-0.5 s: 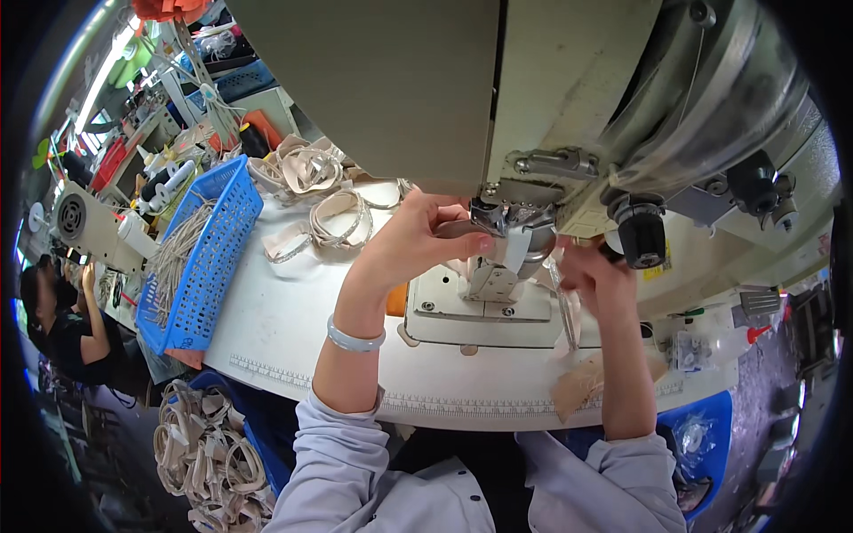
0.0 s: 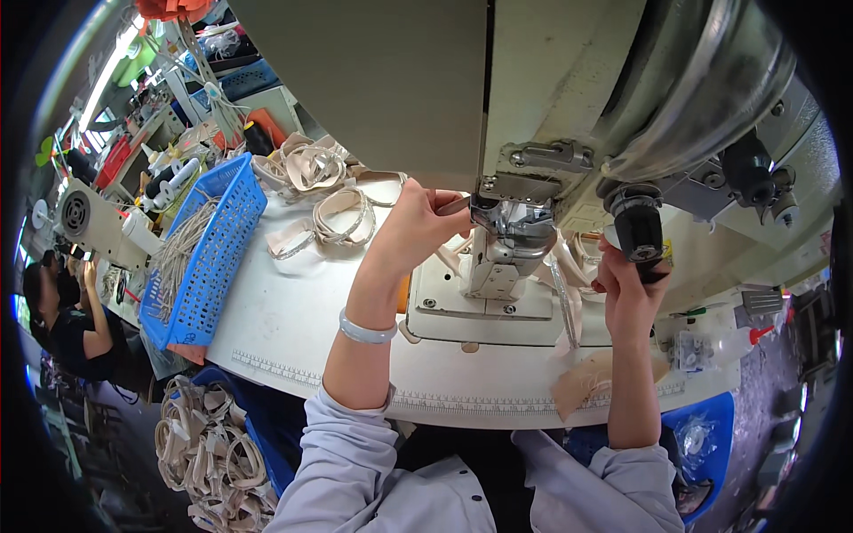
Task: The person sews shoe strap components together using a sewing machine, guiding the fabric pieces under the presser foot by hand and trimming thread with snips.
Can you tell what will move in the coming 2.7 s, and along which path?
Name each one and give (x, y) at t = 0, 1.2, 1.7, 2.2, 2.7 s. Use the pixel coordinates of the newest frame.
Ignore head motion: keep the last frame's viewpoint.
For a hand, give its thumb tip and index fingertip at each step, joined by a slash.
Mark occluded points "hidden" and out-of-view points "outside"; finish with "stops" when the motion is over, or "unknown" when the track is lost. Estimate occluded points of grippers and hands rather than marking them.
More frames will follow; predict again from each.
beige looped shoe strap: (493, 232) (349, 246) (350, 280) (279, 318) hidden
black thread snips: (649, 270) (494, 331) (425, 298) (441, 269) hidden
left hand: (477, 218)/(472, 214) (323, 256)/(337, 248) (355, 286)/(344, 274) (314, 463)/(185, 337) unknown
right hand: (611, 248)/(606, 241) (465, 318)/(465, 313) (398, 280)/(400, 282) (425, 283)/(429, 274) (447, 298)/(443, 274)

